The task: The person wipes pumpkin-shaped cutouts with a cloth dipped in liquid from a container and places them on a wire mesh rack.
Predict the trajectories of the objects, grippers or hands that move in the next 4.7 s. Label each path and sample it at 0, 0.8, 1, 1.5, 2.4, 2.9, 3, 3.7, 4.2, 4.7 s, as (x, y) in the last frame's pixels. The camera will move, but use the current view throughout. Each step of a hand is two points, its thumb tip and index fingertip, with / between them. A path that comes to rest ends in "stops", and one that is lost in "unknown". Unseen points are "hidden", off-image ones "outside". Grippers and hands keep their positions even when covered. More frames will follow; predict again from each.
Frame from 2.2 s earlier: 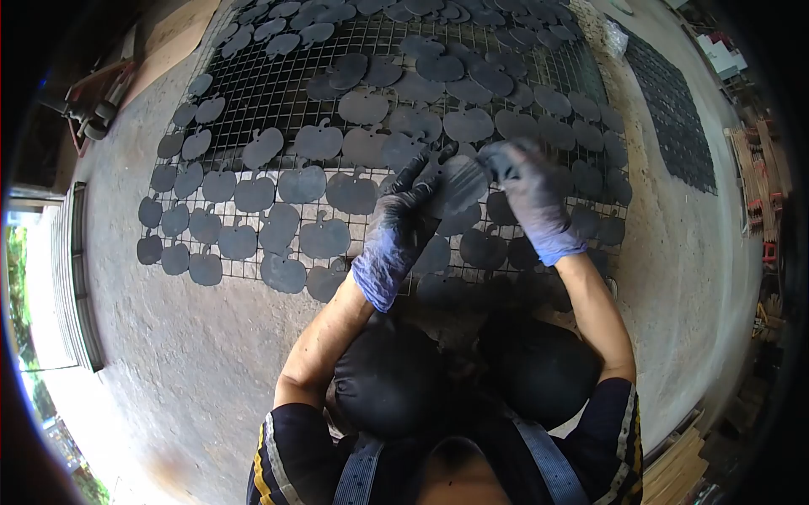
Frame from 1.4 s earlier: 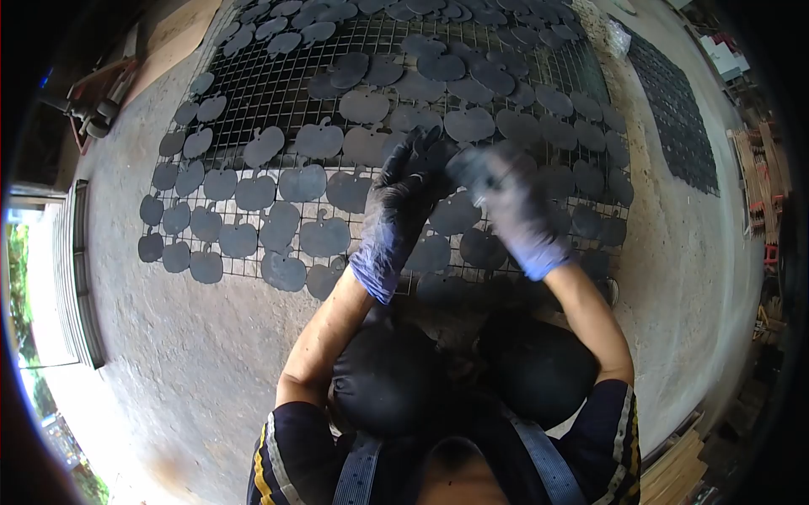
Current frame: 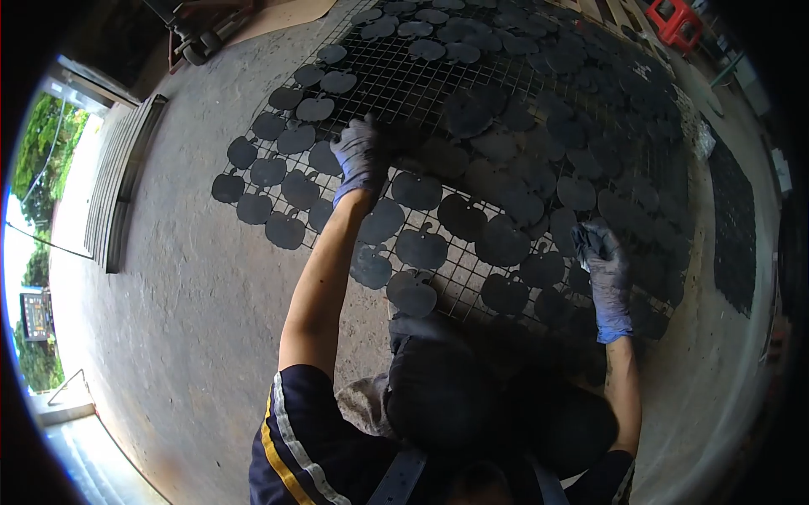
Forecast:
dark stained wiping cloth: (585, 242) (598, 228) (562, 242) (584, 244) (574, 229) (595, 238) (589, 241) (586, 244) (556, 236) (569, 228)
black pumpkin-shaped cutout: (394, 136) (567, 256) (554, 255) (554, 234) (546, 252) (525, 204) (490, 152) (465, 117) stops
black pumpkin-shaped cutout: (296, 140) (296, 140) (296, 140) (296, 140) (296, 140) (296, 140) (296, 140) (315, 99) (544, 224) (549, 247)
left hand: (384, 135)/(373, 123) (557, 264)/(564, 234) (548, 232)/(570, 233) (534, 227)/(539, 206) (539, 249)/(548, 225) (511, 194)/(517, 175) (485, 144)/(492, 131) (325, 90)/(312, 92) (544, 243)/(552, 229) (550, 265)/(555, 252)
right hand: (585, 246)/(583, 227) (594, 234)/(598, 217) (563, 252)/(565, 236) (582, 255)/(577, 236) (580, 249)/(574, 225) (589, 241)/(591, 221) (589, 242)/(589, 225) (584, 243)/(583, 230) (570, 248)/(564, 227) (575, 237)/(574, 224)

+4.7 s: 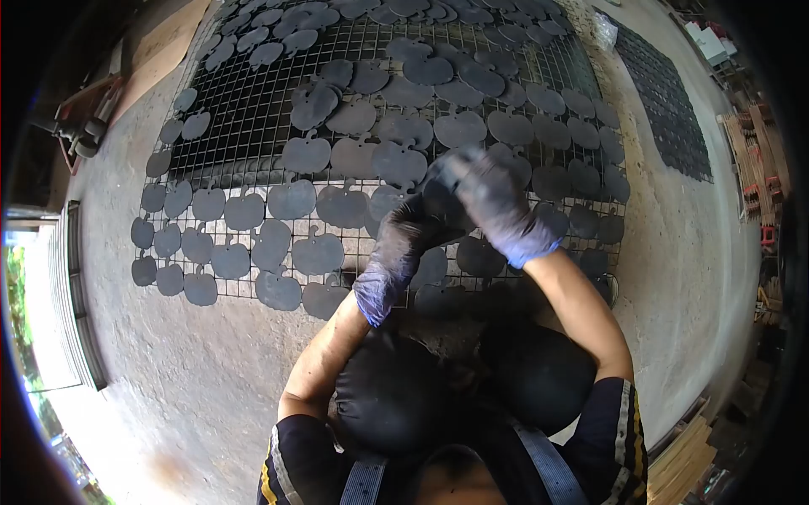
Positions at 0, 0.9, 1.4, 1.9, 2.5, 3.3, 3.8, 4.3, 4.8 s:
dark stained wiping cloth: (449, 173) (438, 198) (481, 161) (489, 166) (507, 168) (493, 234) (518, 240) (663, 294) (607, 294)
black pumpkin-shaped cutout: (442, 199) (416, 194) (439, 201) (291, 120) stops
black pumpkin-shaped cutout: (277, 290) (277, 290) (277, 290) (277, 290) (277, 290) (287, 283) (469, 234) (529, 226) (562, 274)
left hand: (444, 221)/(446, 204) (413, 199)/(422, 192) (401, 192)/(407, 181) (225, 145)/(210, 130) (212, 318)/(215, 306) (293, 305)/(302, 294) (447, 245)/(448, 226) (512, 229)/(515, 220) (563, 275)/(559, 262)
right hand: (461, 179)/(452, 167) (461, 201)/(438, 188) (484, 173)/(469, 148) (490, 168)/(483, 149) (505, 174)/(496, 150) (496, 237)/(484, 204) (514, 243)/(500, 221) (666, 289)/(668, 277) (611, 291)/(611, 289)

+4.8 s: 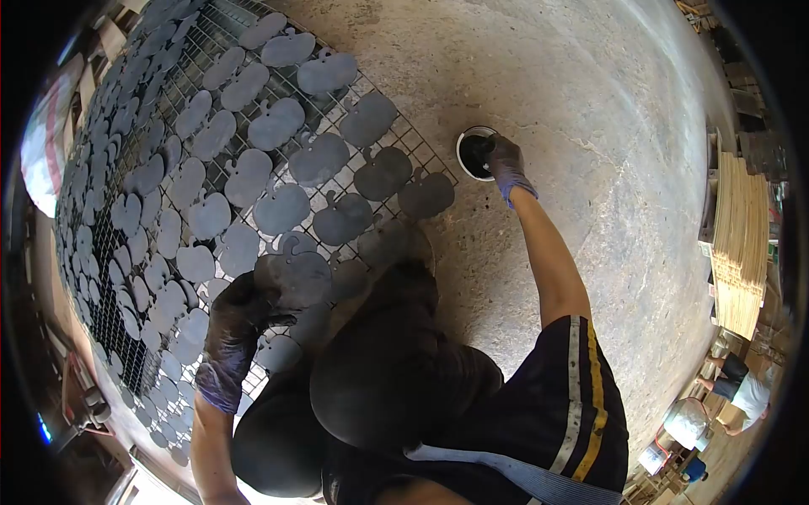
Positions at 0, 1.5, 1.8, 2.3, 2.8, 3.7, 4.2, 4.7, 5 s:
dark stained wiping cloth: (485, 151) (248, 242) (213, 278) (200, 275) (211, 279) (217, 230) (251, 193) (233, 240) (246, 245)
black pumpkin-shaped cutout: (293, 276) (268, 254) (250, 268) (227, 273) (229, 243) (249, 245) (108, 314) stops
left hand: (274, 296)/(275, 273) (255, 288)/(257, 261) (237, 298)/(235, 267) (202, 305)/(210, 278) (185, 290)/(198, 265) (204, 296)/(209, 273) (88, 337)/(90, 329) (204, 384)/(184, 375) (207, 329)/(163, 318)
right hand: (485, 146)/(486, 141) (276, 240)/(236, 236) (244, 258)/(198, 264) (223, 270)/(186, 278) (235, 278)/(196, 281) (239, 226)/(196, 223) (247, 194)/(232, 181) (235, 240)/(216, 231) (248, 247)/(228, 239)

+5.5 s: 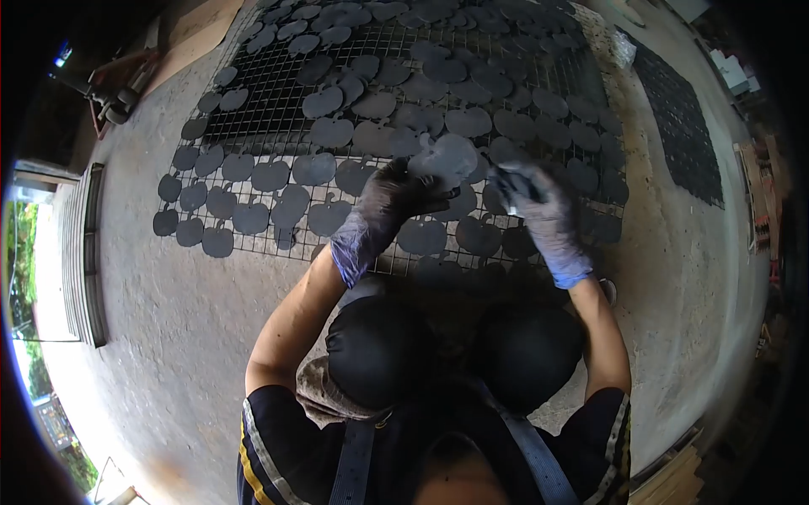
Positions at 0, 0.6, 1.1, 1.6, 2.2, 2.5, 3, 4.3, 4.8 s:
dark stained wiping cloth: (511, 187) (464, 189) (501, 144) (461, 188) (483, 190) (468, 190) (512, 167) (351, 196) (338, 194)
black pumpkin-shaped cutout: (445, 162) (459, 200) (476, 191) (449, 200) (469, 179) (460, 187) (405, 50) (373, 55) (373, 55)
black pumpkin-shaped cutout: (217, 241) (217, 241) (217, 241) (217, 241) (217, 241) (217, 241) (217, 241) (314, 205) (349, 198)
left hand: (432, 181)/(435, 165) (466, 208)/(470, 189) (470, 221)/(471, 198) (458, 225)/(460, 195) (450, 184)/(456, 183) (450, 189)/(461, 180) (388, 53)/(394, 49) (311, 224)/(315, 210) (347, 219)/(354, 203)
right hand: (512, 191)/(503, 168) (487, 198)/(460, 180) (513, 156)/(501, 132) (474, 192)/(457, 178) (507, 198)/(477, 183) (495, 196)/(465, 183) (511, 172)/(504, 150) (369, 199)/(338, 184) (360, 198)/(330, 191)

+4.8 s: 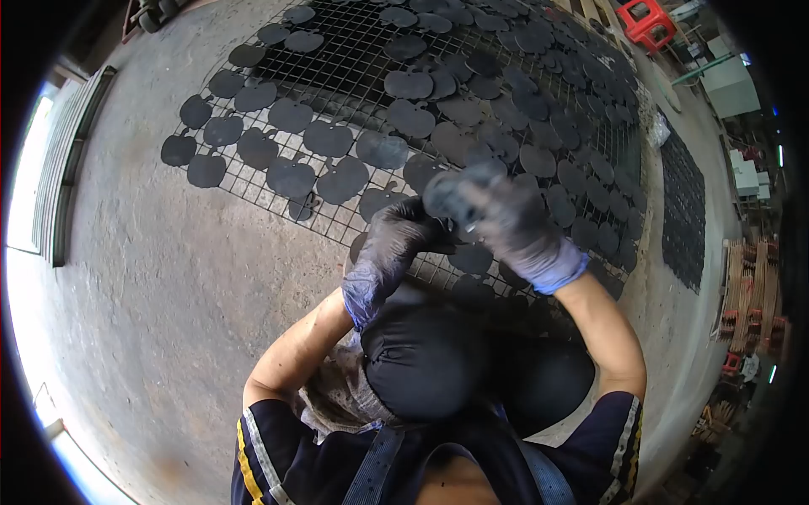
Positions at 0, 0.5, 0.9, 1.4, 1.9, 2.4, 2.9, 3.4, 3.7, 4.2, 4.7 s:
dark stained wiping cloth: (453, 197) (464, 183) (501, 163) (468, 226) (492, 216) (541, 189) (553, 209) (535, 214) (487, 196) (490, 160) (519, 158)
black pumpkin-shaped cutout: (449, 202) (456, 206) (453, 203) (460, 216) (458, 210) (474, 220) (478, 85) stops
black pumpkin-shaped cutout: (206, 170) (206, 170) (206, 170) (206, 170) (206, 170) (206, 170) (206, 170) (207, 178) (327, 162) (469, 206) (462, 204)
left hand: (441, 223)/(448, 208) (447, 224)/(453, 216) (441, 220)/(443, 210) (448, 215)/(463, 216) (453, 219)/(458, 214) (461, 212)/(464, 210) (318, 96)/(308, 81) (194, 185)/(195, 182) (307, 179)/(313, 176) (457, 228)/(458, 204) (452, 222)/(455, 207)
right hand: (469, 209)/(452, 192) (480, 191)/(459, 178) (508, 166)/(501, 147) (474, 238)/(455, 237) (512, 215)/(489, 208) (545, 188)/(539, 171) (549, 212)/(549, 193) (530, 217)/(525, 194) (486, 196)/(475, 172) (498, 178)/(486, 152) (520, 169)/(517, 146)

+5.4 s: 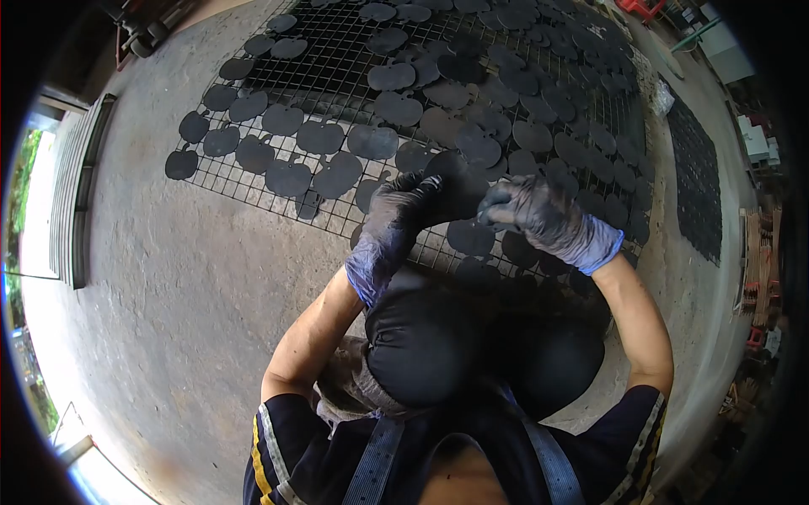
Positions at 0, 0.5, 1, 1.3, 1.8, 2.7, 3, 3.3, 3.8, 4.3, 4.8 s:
dark stained wiping cloth: (496, 206) (502, 202) (497, 175) (503, 134) (504, 157) (531, 183) (515, 178) (570, 159) (548, 168) (520, 183) (542, 200)
black pumpkin-shaped cutout: (455, 184) (442, 175) (436, 173) (434, 175) (374, 110) (362, 79) stops
black pumpkin-shaped cutout: (181, 164) (181, 164) (181, 164) (181, 164) (181, 164) (174, 160) (446, 141) (534, 174) (528, 182) (505, 198) (527, 185)
left hand: (435, 184)/(443, 184) (420, 176)/(426, 170) (421, 171)/(425, 164) (414, 172)/(419, 168) (354, 100)/(362, 94) (172, 165)/(172, 162) (435, 175)/(440, 165) (522, 187)/(524, 184) (519, 193)/(522, 187) (506, 206)/(516, 197) (518, 201)/(515, 186)
right hand: (502, 215)/(487, 217) (515, 200)/(499, 199) (499, 191)/(481, 180) (502, 145)/(500, 123) (515, 158)/(506, 140) (531, 182)/(524, 168) (520, 183)/(511, 158) (572, 169)/(569, 147) (555, 177)/(550, 156) (529, 189)/(518, 177) (547, 212)/(543, 194)

